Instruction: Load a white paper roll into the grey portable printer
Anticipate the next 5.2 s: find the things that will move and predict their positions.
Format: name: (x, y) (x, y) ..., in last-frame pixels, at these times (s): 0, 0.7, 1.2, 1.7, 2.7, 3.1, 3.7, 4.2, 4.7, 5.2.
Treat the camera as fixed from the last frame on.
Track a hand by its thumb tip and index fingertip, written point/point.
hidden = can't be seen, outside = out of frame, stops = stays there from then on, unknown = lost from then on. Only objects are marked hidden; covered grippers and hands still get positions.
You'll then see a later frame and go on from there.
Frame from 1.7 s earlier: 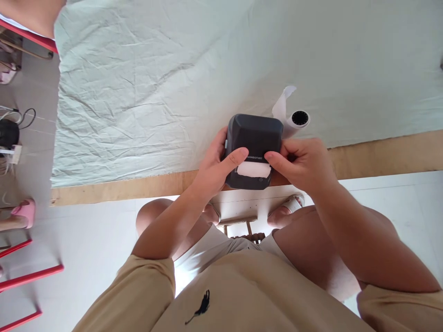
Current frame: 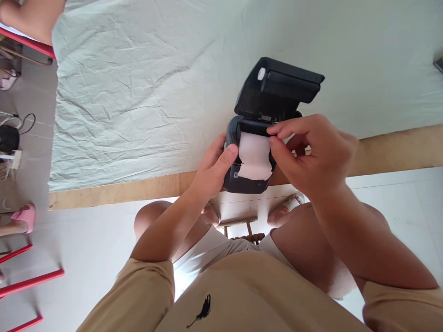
white paper roll with narrow core: (254, 152) (374, 90) (364, 89) (351, 97) (331, 102) stops
white paper roll with wide black core: (289, 122) (289, 122) (289, 122) (289, 122) (293, 125) (291, 125) (291, 122) (266, 130) (261, 132) (255, 142)
left hand: (239, 138)/(246, 143) (234, 128)/(242, 139) (239, 130)/(241, 139) (237, 131)/(241, 138) (237, 132)/(243, 136) (241, 133)/(243, 137) (237, 133)/(243, 138) (243, 142)/(242, 134) (244, 140)/(242, 134) (242, 138)/(242, 135)
right hand: (276, 137)/(273, 147) (367, 83)/(334, 88) (352, 91)/(330, 85) (313, 107)/(336, 93) (279, 136)/(280, 116) (281, 137)/(277, 111) (278, 139)/(289, 101) (264, 135)/(262, 131) (267, 138)/(260, 138) (265, 139)/(260, 146)

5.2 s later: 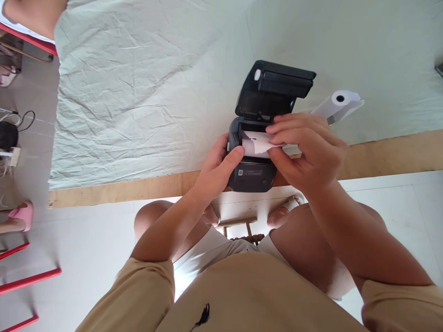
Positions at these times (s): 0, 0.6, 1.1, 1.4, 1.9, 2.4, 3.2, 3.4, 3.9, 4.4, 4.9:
white paper roll with narrow core: (334, 104) (334, 104) (334, 104) (334, 104) (334, 104) (334, 104) (334, 104) (334, 104) (334, 104) (327, 100) (254, 136)
white paper roll with wide black core: (259, 143) (255, 154) hidden hidden hidden (253, 151) (312, 113) (301, 121) (288, 121) stops
left hand: (245, 139)/(245, 136) (258, 165)/(234, 116) (249, 157)/(237, 123) (244, 143)/(242, 125) (224, 121)/(234, 147) (240, 133)/(245, 142) (238, 128)/(241, 139) (240, 131)/(241, 139) (244, 132)/(242, 139) (242, 130)/(243, 138) (243, 133)/(244, 135)
right hand: (269, 140)/(263, 147) (288, 151)/(301, 103) (260, 153)/(259, 121) (258, 152)/(260, 118) (255, 166)/(259, 117) (291, 132)/(298, 132) (298, 118)/(287, 110) (273, 130)/(283, 120) (322, 109)/(335, 71) (320, 113)/(325, 83) (261, 139)/(253, 140)

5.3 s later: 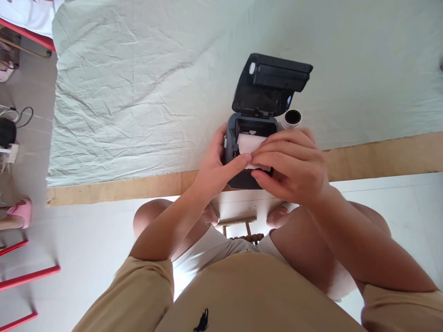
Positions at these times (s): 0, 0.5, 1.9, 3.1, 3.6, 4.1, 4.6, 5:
white paper roll with narrow core: (252, 146) (256, 155) hidden hidden hidden (257, 154) (381, 93) (326, 108)
left hand: (248, 146)/(239, 125) (253, 168)/(233, 116) (250, 144)/(241, 128) (229, 124)/(232, 143) (223, 118)/(238, 136) (244, 141)/(250, 128) (244, 132)/(247, 130) (244, 133)/(245, 129)
right hand: (255, 161)/(253, 167) (307, 148)/(327, 89) (254, 151)/(290, 165) (253, 148)/(290, 165) (255, 153)/(287, 150) (269, 142)/(264, 143) (387, 81)/(341, 86) (300, 119)/(315, 98)

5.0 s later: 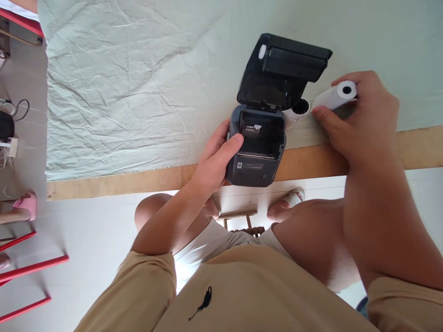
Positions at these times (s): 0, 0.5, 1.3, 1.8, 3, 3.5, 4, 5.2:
white paper roll with wide black core: (298, 111) (299, 109) (330, 102) (267, 135) hidden hidden hidden (265, 148)
left hand: (247, 124)/(248, 120) (247, 120)/(249, 122) (244, 122)/(247, 119) (249, 127)/(253, 123) (256, 145)/(248, 123) unknown
right hand: (306, 110)/(325, 86) (280, 126)/(293, 91) (300, 124)/(331, 88) (286, 136)/(267, 130) (261, 152)/(264, 111) (260, 151)/(265, 107) (257, 161)/(264, 108) (268, 152)/(258, 140)

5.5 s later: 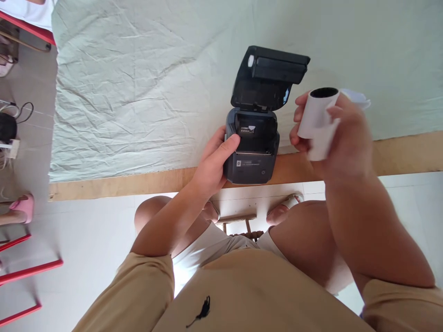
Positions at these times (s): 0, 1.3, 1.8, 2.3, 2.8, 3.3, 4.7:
white paper roll with narrow core: (355, 99) (332, 105) (328, 107) (327, 107) (333, 107) (368, 91) hidden
white paper roll with wide black core: (318, 115) (295, 122) stops
left hand: (239, 127)/(244, 132) (246, 130)/(244, 131) (245, 134)/(244, 132) (241, 131)/(244, 131) (241, 129)/(245, 131) (241, 129)/(246, 131) (251, 155)/(242, 121)
right hand: (300, 114)/(284, 114) (311, 119)/(325, 89) (310, 127)/(329, 85) (309, 127)/(321, 89) (317, 129)/(328, 82) (323, 138)/(359, 75) (263, 152)/(293, 174)

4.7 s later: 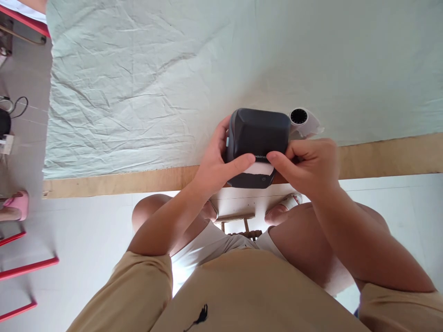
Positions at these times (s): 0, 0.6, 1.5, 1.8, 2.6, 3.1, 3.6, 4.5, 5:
white paper roll with narrow core: hidden hidden hidden (257, 144) (287, 148) (367, 96) (341, 97) stops
white paper roll with wide black core: (298, 120) (298, 120) (298, 120) (298, 120) (298, 120) (298, 120) (298, 120) (292, 136) (258, 144)
left hand: (252, 154)/(243, 119) (247, 137)/(244, 122) (219, 109)/(243, 134) (232, 117)/(244, 133) (234, 124)/(249, 138) (233, 122)/(246, 136) (238, 121)/(247, 136) (249, 127)/(249, 129) (244, 133)/(246, 122)
right hand: (264, 151)/(294, 174) (251, 146)/(290, 168) (267, 145)/(304, 169) (307, 125)/(314, 153) (269, 134)/(261, 123) (325, 98)/(334, 94) (291, 130)/(303, 94) (278, 148)/(296, 135) (257, 151)/(255, 156)

